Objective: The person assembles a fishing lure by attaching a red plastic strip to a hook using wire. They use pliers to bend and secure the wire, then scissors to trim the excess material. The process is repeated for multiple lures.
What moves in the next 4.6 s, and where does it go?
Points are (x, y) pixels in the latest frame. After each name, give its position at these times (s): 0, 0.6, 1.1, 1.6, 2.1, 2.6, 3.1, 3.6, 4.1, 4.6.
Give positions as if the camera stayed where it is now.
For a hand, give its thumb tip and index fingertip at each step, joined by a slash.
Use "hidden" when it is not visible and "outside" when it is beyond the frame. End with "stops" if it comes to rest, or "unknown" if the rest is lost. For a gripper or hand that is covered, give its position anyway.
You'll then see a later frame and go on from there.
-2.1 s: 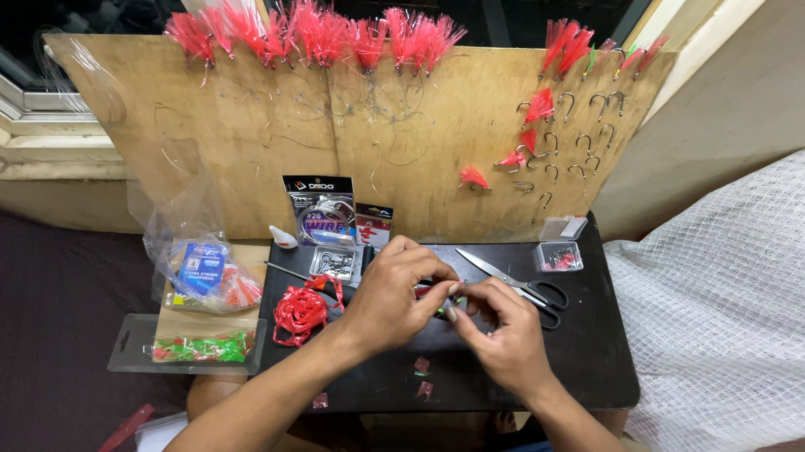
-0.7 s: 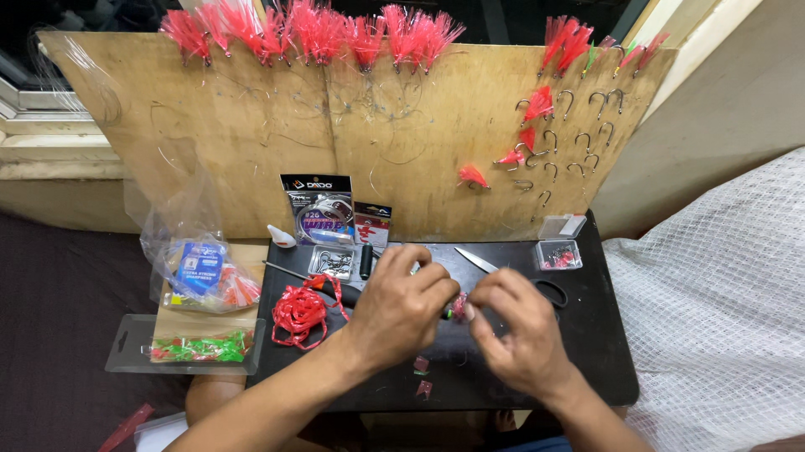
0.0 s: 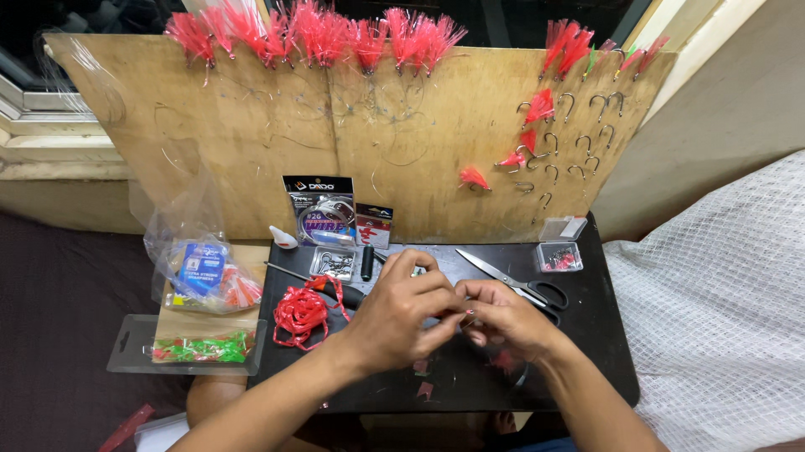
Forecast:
fish hook with red plastic strip: (465, 313) (437, 292) (438, 292) (452, 301) (467, 311) (432, 295) (433, 294) (446, 301) (460, 308) (427, 293)
small wad of red thread: (506, 362) (446, 319) (455, 322) (464, 326) (470, 365) (466, 355) (462, 343) (457, 331) (443, 355) hidden
left hand: (462, 314)/(466, 305) (456, 288)/(454, 287) (460, 287)/(458, 287) (461, 299)/(455, 300) (468, 307)/(456, 308) (457, 292)/(451, 294) (454, 290)/(449, 294) (456, 297)/(450, 294) (457, 308)/(450, 304) (444, 288)/(444, 289)
right hand: (455, 308)/(463, 313) (457, 305)/(463, 291) (454, 301)/(453, 298) (477, 285)/(475, 287) (462, 314)/(459, 321) (475, 310)/(467, 295) (457, 297)/(458, 291) (469, 302)/(469, 300) (456, 310)/(456, 314) (472, 301)/(467, 291)

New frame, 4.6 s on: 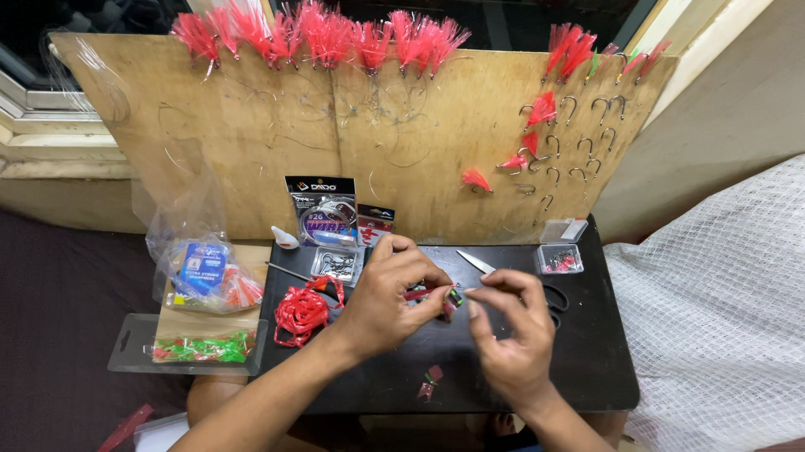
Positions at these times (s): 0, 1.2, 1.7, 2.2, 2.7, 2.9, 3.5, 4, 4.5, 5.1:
fish hook with red plastic strip: (430, 294) (457, 303) (434, 302) (433, 293) (431, 293) (430, 293) (431, 292) (428, 292) (446, 290) (443, 290)
small wad of red thread: hidden (456, 330) hidden hidden hidden (438, 333) hidden hidden hidden (440, 333)
right hand: (475, 302)/(470, 292) (452, 289)/(457, 298) (452, 304)/(453, 315) (467, 305)/(464, 289) (456, 299)/(453, 296) (459, 301)/(456, 295) (458, 296)/(459, 281) (451, 298)/(449, 294) (454, 305)/(455, 308) (435, 279)/(431, 294)

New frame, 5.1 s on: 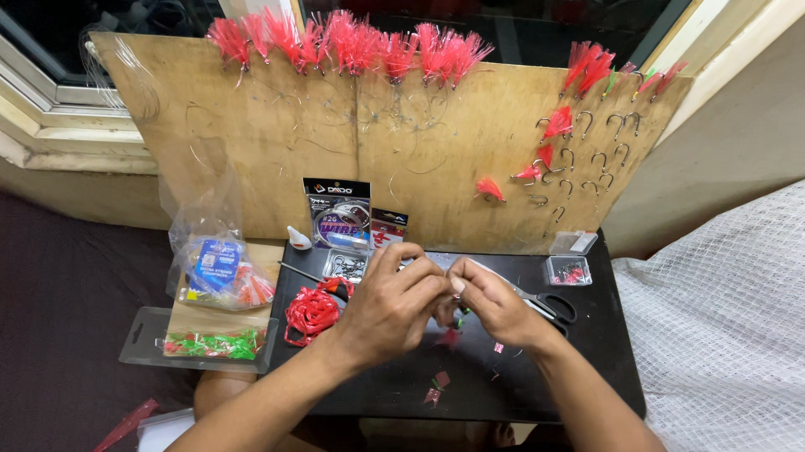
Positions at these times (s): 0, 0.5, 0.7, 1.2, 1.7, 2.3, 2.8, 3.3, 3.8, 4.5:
fish hook with red plastic strip: (454, 296) (454, 303) (436, 303) (446, 297) (448, 305) (437, 307) (435, 303) (444, 283) (446, 275) (440, 275)
left hand: (450, 292)/(450, 289) (451, 305)/(449, 306) (450, 306)/(447, 308) (446, 301)/(449, 299) (444, 307)/(443, 304) (446, 317)/(451, 308) (450, 315)/(452, 305) (444, 317)/(434, 291) (465, 334)/(453, 336) (444, 305)/(443, 303)
right hand: (445, 285)/(441, 300) (454, 295)/(445, 304) (456, 295)/(446, 307) (470, 281)/(464, 279) (452, 310)/(457, 303) (456, 309)/(463, 313) (457, 308)/(465, 312) (464, 295)/(470, 298) (463, 291)/(466, 292) (453, 291)/(459, 295)

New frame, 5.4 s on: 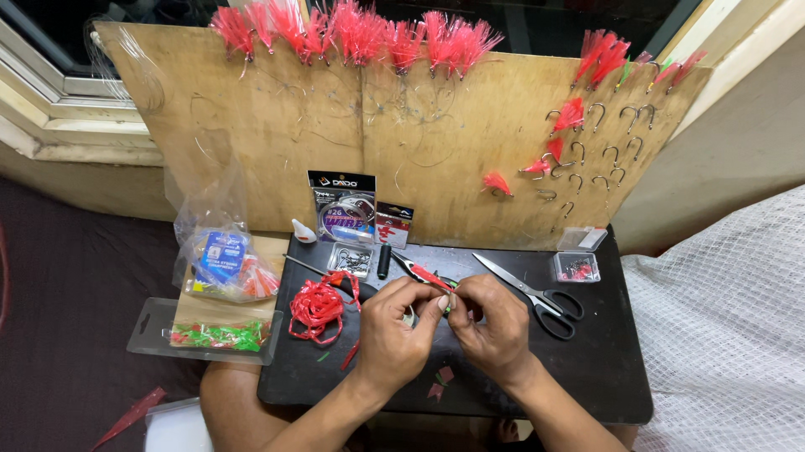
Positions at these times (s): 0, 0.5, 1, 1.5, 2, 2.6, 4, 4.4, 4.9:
left hand: (441, 299)/(442, 306) (447, 292)/(444, 299) (450, 293)/(442, 297) (454, 287)/(452, 285) (438, 282)/(444, 278) (446, 288)/(447, 288) (454, 294)/(451, 291) (455, 299)/(442, 262) (436, 298)/(449, 290)

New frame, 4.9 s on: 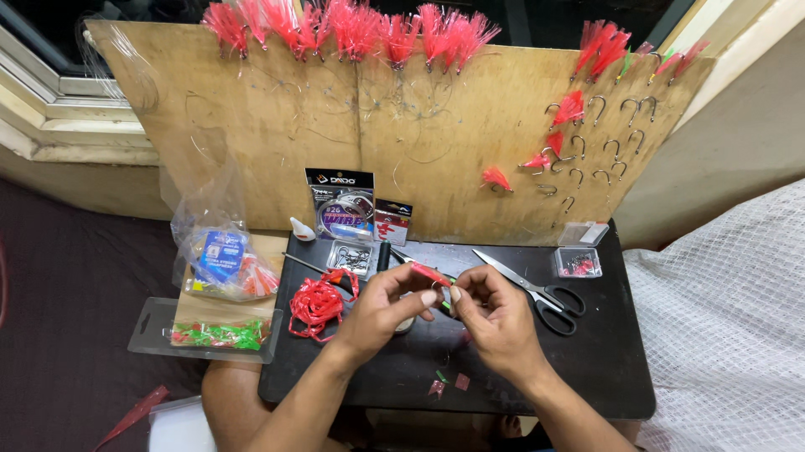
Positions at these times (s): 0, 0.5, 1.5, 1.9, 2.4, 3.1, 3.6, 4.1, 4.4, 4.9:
fish hook with red plastic strip: (433, 276) (417, 288) (421, 292) (421, 291) (421, 292) (433, 296) (448, 302) (442, 294) (443, 292) (424, 293)
left hand: (435, 295)/(448, 287) (438, 290)/(426, 302) (441, 292)/(434, 308) (439, 292)/(434, 307) (441, 294)/(437, 307) (440, 302)/(439, 288) (440, 305)/(431, 309) (416, 295)/(427, 292) (418, 288)/(424, 289) (445, 303)/(440, 298)
right hand: (453, 291)/(457, 296) (447, 300)/(451, 302) (460, 307)/(453, 300) (460, 311)/(449, 300) (459, 313)/(451, 301) (460, 307)/(462, 300) (453, 311)/(455, 305) stops

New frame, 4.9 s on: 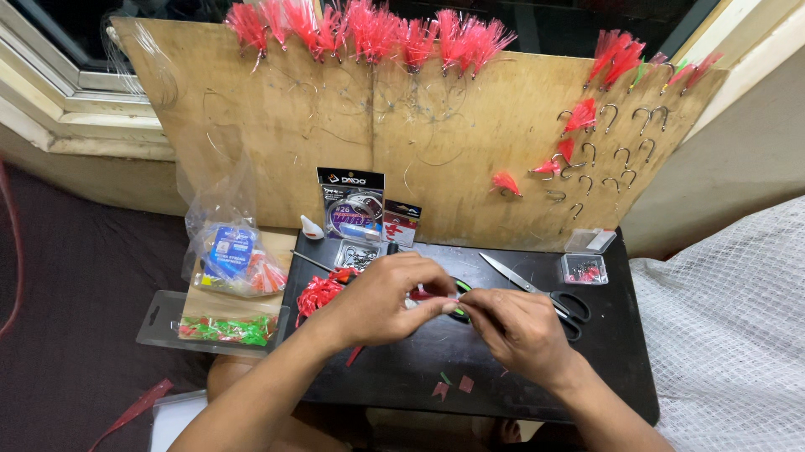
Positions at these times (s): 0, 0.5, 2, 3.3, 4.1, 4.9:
fish hook with red plastic strip: (434, 296) (451, 302) (428, 265) (431, 241) (422, 240) (449, 262)
green and black needle-nose pliers: (454, 290) (454, 290) (454, 290) (454, 290) (496, 275) (492, 283)
small wad of red thread: hidden hidden hidden (435, 315) (405, 320) (399, 331)
left hand: (455, 306)/(449, 302) (446, 298)/(439, 301) (433, 274)/(417, 248) (428, 259)/(434, 257) (422, 270)/(423, 269) (434, 296)/(434, 296)
right hand: (462, 310)/(465, 301) (470, 309)/(466, 302) (461, 305)/(452, 303) (449, 277)/(450, 258) (489, 299)/(484, 262) (513, 294)/(498, 261)

